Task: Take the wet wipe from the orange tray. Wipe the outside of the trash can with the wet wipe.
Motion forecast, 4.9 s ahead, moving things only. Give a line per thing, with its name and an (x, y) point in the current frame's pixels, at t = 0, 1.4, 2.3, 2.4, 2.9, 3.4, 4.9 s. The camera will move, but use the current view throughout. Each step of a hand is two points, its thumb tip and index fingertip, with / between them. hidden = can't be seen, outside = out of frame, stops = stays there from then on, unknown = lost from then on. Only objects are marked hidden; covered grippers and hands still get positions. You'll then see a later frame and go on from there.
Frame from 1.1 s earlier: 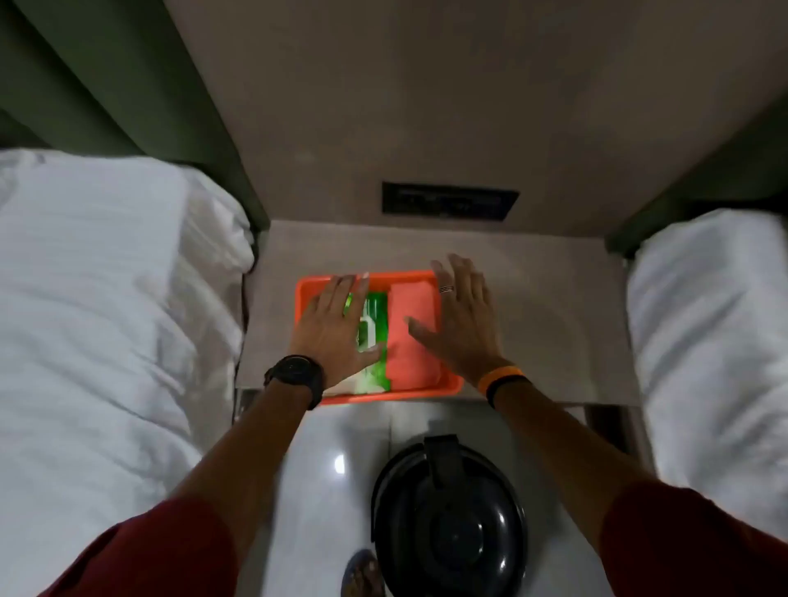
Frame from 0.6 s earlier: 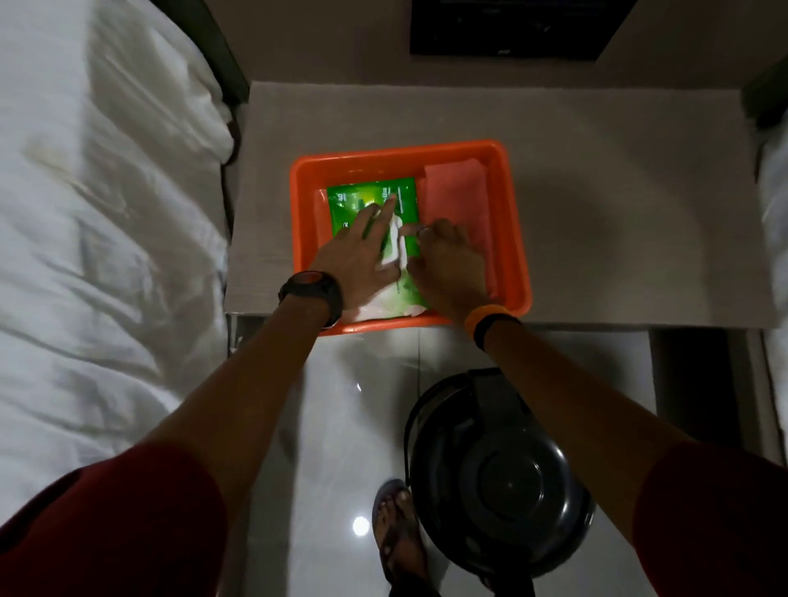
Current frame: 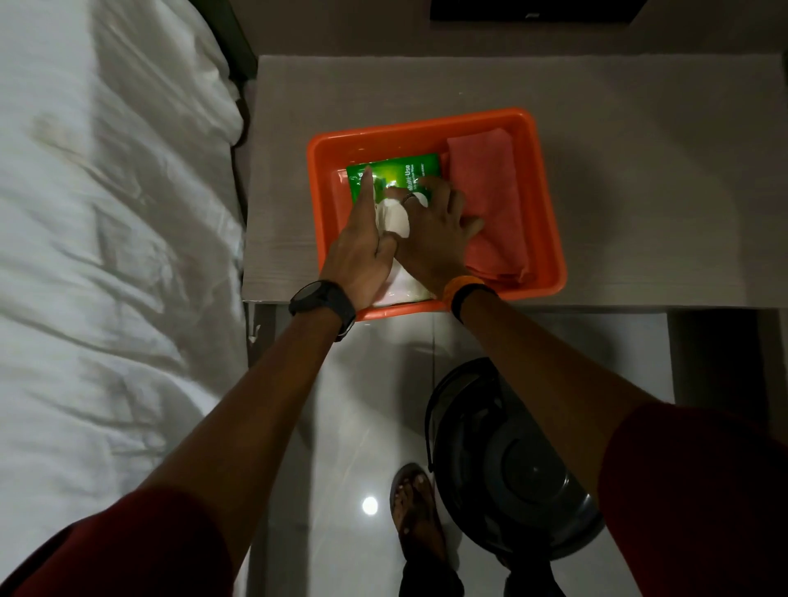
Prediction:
white wet wipe: (394, 218) (585, 395) (688, 446) (702, 441) (612, 445) hidden (552, 416)
black pedal trash can: (517, 462) (517, 462) (517, 462) (517, 462) (500, 465) (502, 451) (536, 474)
left hand: (387, 235)/(363, 171) (594, 402)/(598, 387) (601, 416)/(598, 395) (628, 438)/(629, 401) (606, 516)/(595, 474) (615, 490)/(596, 453) (552, 556)/(552, 517)
right hand: (384, 233)/(396, 203) (592, 441)/(593, 388) (707, 463)/(702, 454) (716, 457)/(719, 446) (657, 467)/(657, 452) (556, 426)/(568, 422) (562, 433)/(544, 406)

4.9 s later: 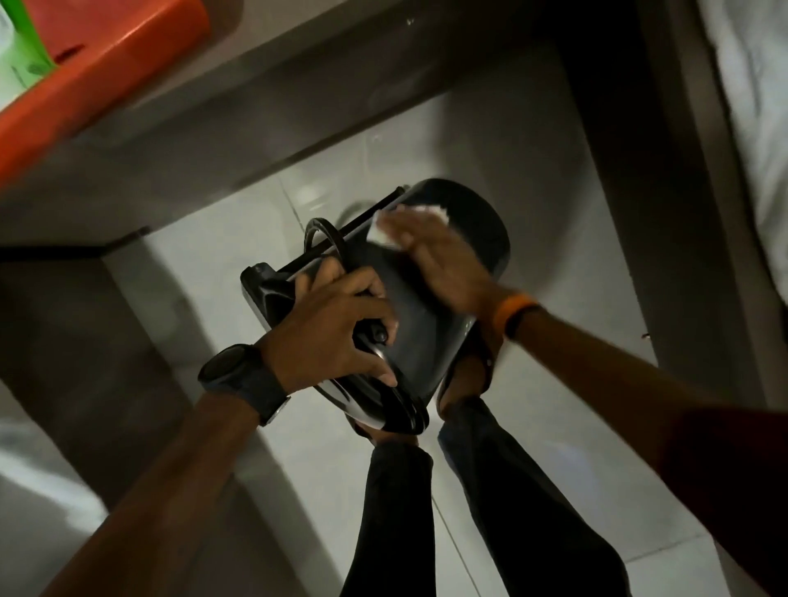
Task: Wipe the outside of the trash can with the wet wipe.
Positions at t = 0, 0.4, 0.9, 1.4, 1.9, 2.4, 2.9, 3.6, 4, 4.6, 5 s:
white wet wipe: (400, 227) (421, 291) (424, 259) (452, 221) (403, 265) (469, 246) (487, 208) (404, 242) (422, 254) (408, 264) (468, 259)
black pedal trash can: (388, 302) (397, 290) (412, 280) (406, 264) (389, 302) (409, 299) (405, 277) (397, 285) (392, 276) (383, 287) (338, 276)
left hand: (399, 383)/(390, 341) (407, 345)/(395, 302) (396, 303)/(383, 263) (453, 209)/(427, 228) (368, 208)/(353, 247) (390, 204)/(348, 245) (464, 223)/(429, 251) (387, 172)/(356, 214) (363, 148)/(341, 185) (345, 161)/(328, 195) (474, 291)/(443, 292)
right hand: (406, 240)/(384, 218) (426, 333)/(396, 289) (454, 270)/(434, 225) (466, 258)/(438, 221) (444, 299)/(420, 258) (478, 281)/(478, 235) (493, 227)/(492, 200) (432, 281)/(413, 236) (436, 323)/(423, 275) (421, 320)/(409, 274) (458, 280)/(447, 290)

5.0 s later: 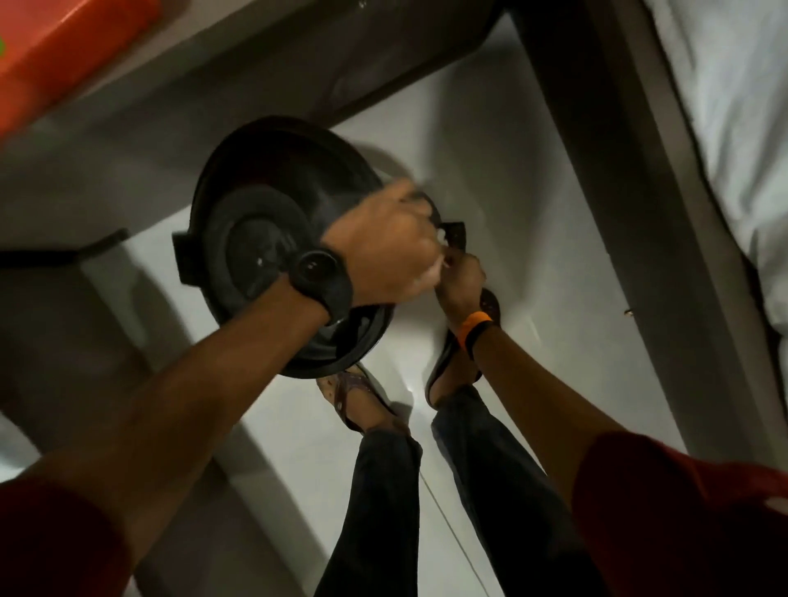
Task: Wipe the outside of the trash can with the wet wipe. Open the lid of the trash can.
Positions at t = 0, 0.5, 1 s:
white wet wipe: (442, 239) (460, 300) (485, 383)
black pedal trash can: (302, 246) (341, 282) (314, 281)
left hand: (440, 258)/(411, 262) (421, 271)/(378, 205) (245, 226)/(199, 155)
right hand: (433, 260)/(423, 271) (449, 314)/(443, 311) (506, 374)/(476, 367)

